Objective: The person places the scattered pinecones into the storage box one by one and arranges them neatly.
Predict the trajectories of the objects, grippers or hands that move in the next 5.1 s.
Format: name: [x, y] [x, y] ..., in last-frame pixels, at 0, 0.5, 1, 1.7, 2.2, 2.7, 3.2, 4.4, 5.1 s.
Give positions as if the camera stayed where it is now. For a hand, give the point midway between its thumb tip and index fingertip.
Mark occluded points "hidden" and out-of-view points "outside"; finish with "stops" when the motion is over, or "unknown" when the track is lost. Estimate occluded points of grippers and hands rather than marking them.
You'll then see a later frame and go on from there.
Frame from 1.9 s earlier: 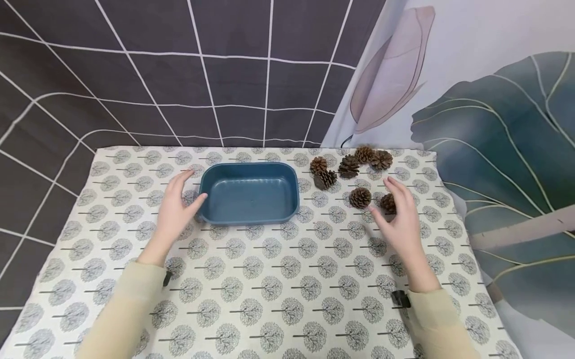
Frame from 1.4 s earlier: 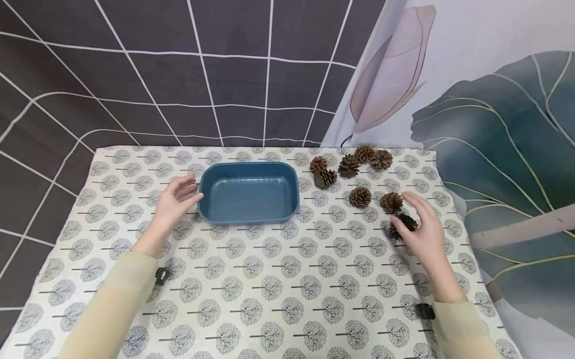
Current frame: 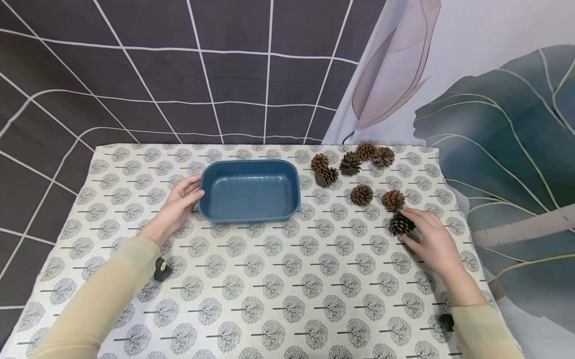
dark brown pinecone: [402, 223] [402, 223] [396, 211] [344, 194] [314, 191] [286, 193] [258, 194] [219, 206] [219, 206]
right hand: [407, 225] [409, 224] [400, 214] [351, 194] [320, 191] [289, 191] [261, 193] [219, 207] [220, 207]

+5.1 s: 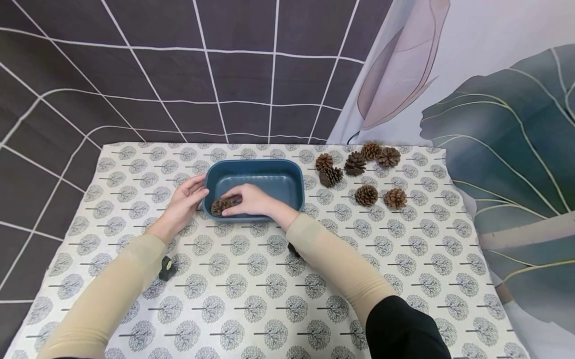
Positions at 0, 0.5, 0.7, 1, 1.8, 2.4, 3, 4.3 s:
right hand: [224, 206] [225, 206] [226, 205] [231, 202] [278, 181] [341, 174] [383, 179] [407, 196]

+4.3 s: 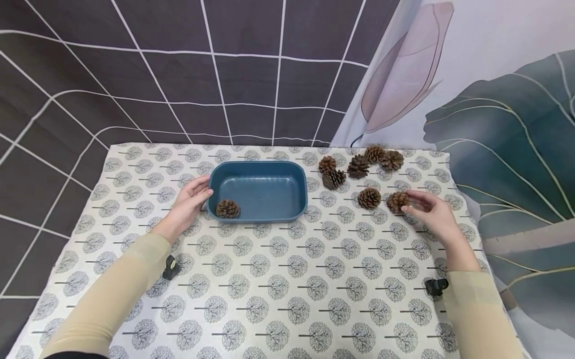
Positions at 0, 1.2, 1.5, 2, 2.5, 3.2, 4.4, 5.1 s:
reddish brown pinecone: [398, 202] [397, 199] [395, 192] [378, 182] [348, 179] [309, 182] [260, 198] [249, 208]
right hand: [410, 199] [407, 195] [406, 189] [388, 179] [357, 178] [316, 180] [264, 195] [252, 205]

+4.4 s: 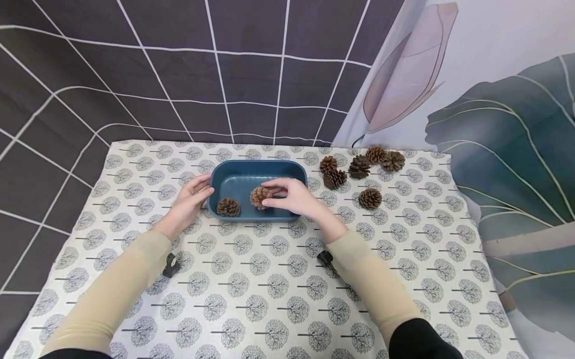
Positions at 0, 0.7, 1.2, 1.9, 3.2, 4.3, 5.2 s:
reddish brown pinecone: [261, 197] [249, 207] stops
right hand: [265, 194] [252, 204] [250, 205] [250, 206] [320, 181] [377, 190] [376, 194]

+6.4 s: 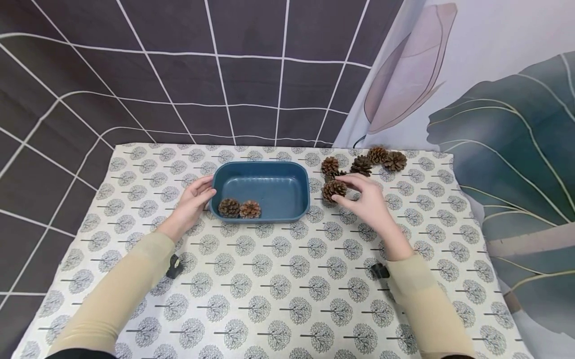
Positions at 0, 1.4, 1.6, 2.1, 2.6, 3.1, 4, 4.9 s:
round brown pinecone: [334, 190] [279, 203] [277, 205] [272, 207] stops
right hand: [340, 186] [279, 199] [276, 202] [269, 206] [267, 207] [267, 207] [285, 189] [336, 174]

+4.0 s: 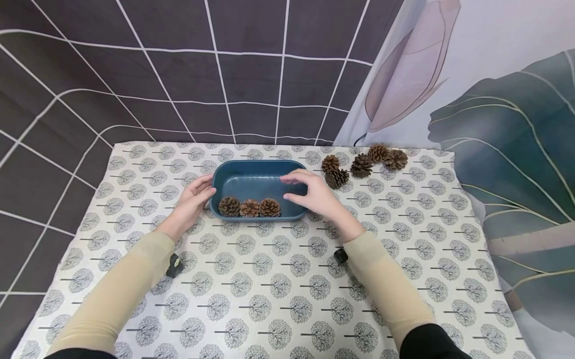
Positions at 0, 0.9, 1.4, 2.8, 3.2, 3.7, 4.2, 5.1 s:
right hand: [285, 188] [336, 173] [348, 172] [348, 175] [347, 175] [344, 177] [342, 177] [335, 171]

